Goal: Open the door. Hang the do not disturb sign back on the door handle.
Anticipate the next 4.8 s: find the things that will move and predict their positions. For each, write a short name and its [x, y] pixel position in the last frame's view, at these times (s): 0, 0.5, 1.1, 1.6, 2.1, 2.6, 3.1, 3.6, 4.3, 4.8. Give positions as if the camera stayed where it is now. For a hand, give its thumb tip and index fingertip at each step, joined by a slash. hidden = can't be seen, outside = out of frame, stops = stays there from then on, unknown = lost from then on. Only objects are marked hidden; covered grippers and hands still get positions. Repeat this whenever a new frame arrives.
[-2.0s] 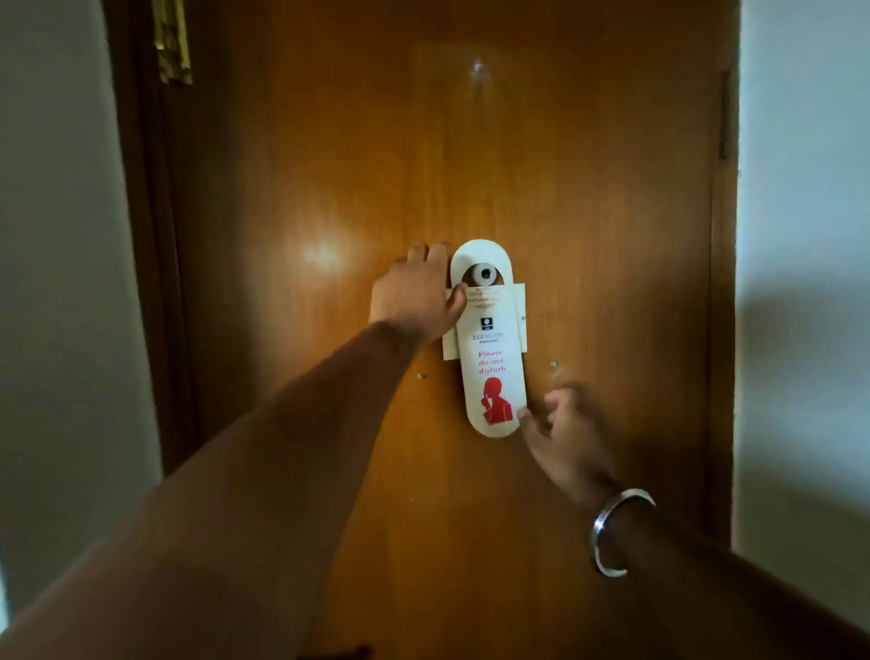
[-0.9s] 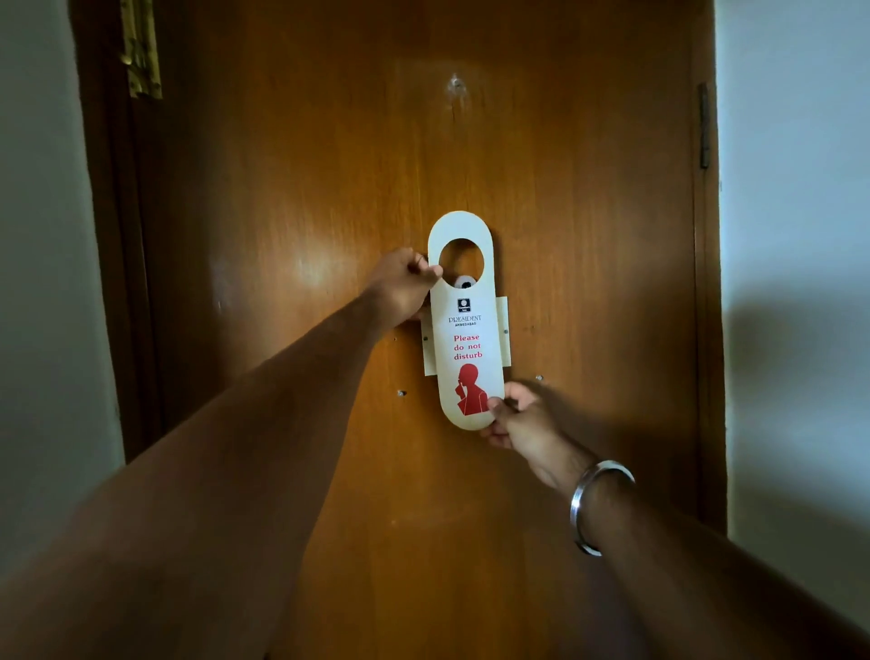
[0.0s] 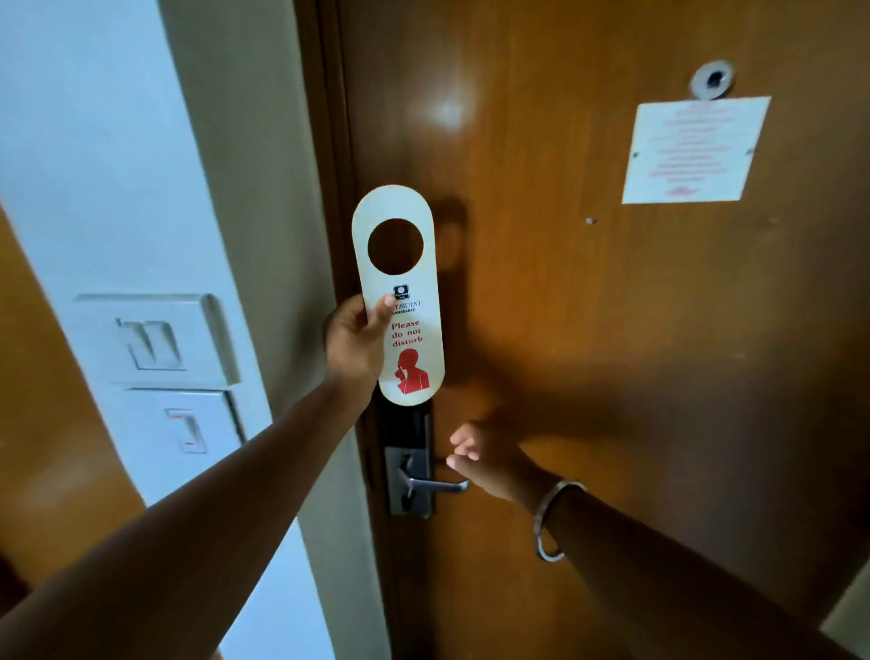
white do not disturb sign: [401, 299] [362, 319] [359, 334] [294, 411] [204, 561] outside outside outside outside outside
brown wooden door: [612, 299] [553, 311] [547, 319] [547, 360] [561, 459] [631, 601] outside outside outside outside
left hand: [393, 299]/[398, 299] [350, 318]/[349, 319] [344, 332]/[344, 330] [281, 413]/[277, 436] [206, 547]/[195, 552] outside/[259, 649] outside outside outside outside
right hand: [451, 459]/[456, 444] [397, 489]/[412, 494] [396, 500]/[411, 508] [402, 556]/[420, 570] outside outside outside outside unknown

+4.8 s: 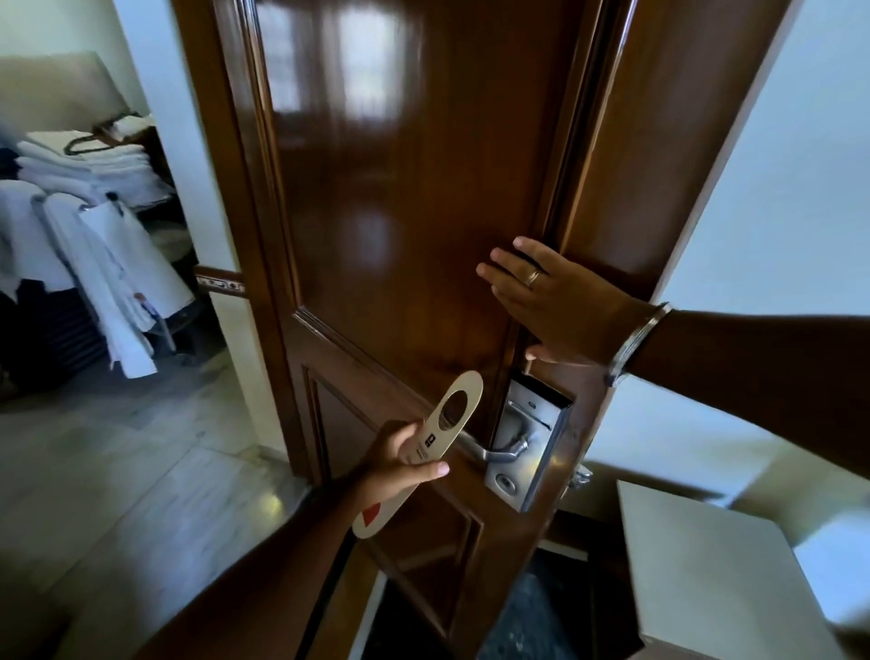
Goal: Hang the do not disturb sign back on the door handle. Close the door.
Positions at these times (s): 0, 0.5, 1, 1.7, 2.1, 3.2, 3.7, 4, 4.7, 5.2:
white do not disturb sign: [426, 446] [496, 469] [518, 464] [528, 462] [528, 450] [528, 450] [528, 450] hidden hidden hidden
brown wooden door: [435, 259] [440, 266] [438, 274] [444, 279] [452, 259] [432, 289] [369, 314] [286, 307] [16, 203] outside
left hand: [446, 474]/[441, 444] [526, 503]/[494, 446] [557, 486]/[490, 448] [562, 505]/[489, 449] [516, 440]/[505, 368] [433, 477]/[428, 469] [276, 554]/[273, 473] [203, 579]/outside outside outside
right hand: [522, 348]/[487, 277] [547, 339]/[517, 274] [550, 330]/[518, 271] [554, 330]/[526, 270] [557, 322]/[532, 261] [492, 385]/[467, 313] [356, 522]/[251, 489] [342, 410]/[294, 273] outside outside

